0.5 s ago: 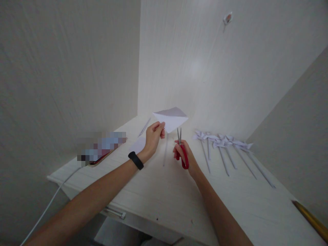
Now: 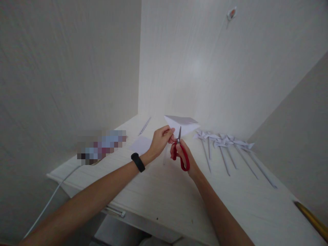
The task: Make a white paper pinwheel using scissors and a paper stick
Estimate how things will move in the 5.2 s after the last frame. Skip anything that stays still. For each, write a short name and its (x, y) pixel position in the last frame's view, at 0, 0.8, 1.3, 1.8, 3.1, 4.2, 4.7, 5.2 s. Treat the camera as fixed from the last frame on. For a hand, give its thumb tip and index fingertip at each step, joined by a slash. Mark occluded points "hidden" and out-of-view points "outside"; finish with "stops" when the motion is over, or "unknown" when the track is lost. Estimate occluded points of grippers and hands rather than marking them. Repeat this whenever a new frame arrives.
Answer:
left hand: (175, 128)/(172, 137) (177, 131)/(175, 138) (177, 131)/(175, 138) (177, 131)/(175, 138) (178, 132)/(175, 141) (179, 134)/(176, 142) (179, 134)/(177, 142) (171, 125)/(169, 128)
right hand: (177, 143)/(172, 144) (180, 142)/(173, 143) (180, 141)/(173, 143) (180, 142)/(173, 142) (180, 142)/(175, 145) (181, 141)/(177, 148) (181, 141)/(177, 148) (179, 142)/(174, 141)

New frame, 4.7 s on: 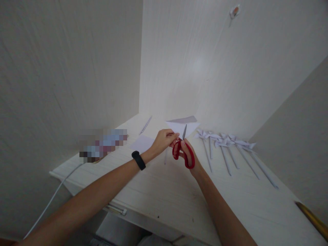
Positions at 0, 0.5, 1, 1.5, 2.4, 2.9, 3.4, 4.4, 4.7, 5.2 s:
left hand: (181, 134)/(178, 141) (172, 124)/(170, 127) (170, 122)/(169, 128) (170, 121)/(169, 127) (169, 121)/(169, 127) (170, 122)/(170, 127) (174, 125)/(169, 124) (181, 132)/(177, 136) stops
right hand: (182, 141)/(178, 148) (180, 141)/(175, 141) (179, 142)/(174, 141) (179, 142)/(174, 142) (179, 142)/(174, 142) (179, 142)/(174, 142) (180, 141)/(175, 141) (181, 141)/(177, 146) stops

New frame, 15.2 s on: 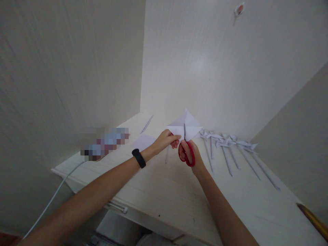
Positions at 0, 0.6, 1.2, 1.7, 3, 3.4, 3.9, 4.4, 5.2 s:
creased white paper square: (185, 126) (184, 125) (182, 125) (179, 121) (179, 132) (183, 131) (169, 116) (173, 115) (179, 119)
red-handled scissors: (186, 143) (186, 144) (185, 143) (182, 145) (191, 140) (197, 139) (188, 143) (181, 145) (182, 146)
left hand: (182, 137)/(179, 143) (175, 127)/(175, 129) (172, 125)/(172, 128) (170, 123)/(168, 127) (180, 138)/(180, 137) (182, 141)/(181, 139) (172, 126)/(170, 130) (174, 125)/(172, 132) (177, 129)/(173, 136)
right hand: (180, 139)/(182, 145) (180, 139)/(183, 148) (179, 141)/(182, 146) (181, 141)/(178, 146) (185, 142)/(190, 136) (189, 139)/(194, 136) (185, 138)/(183, 141) (177, 143)/(177, 145) (180, 141)/(175, 145)

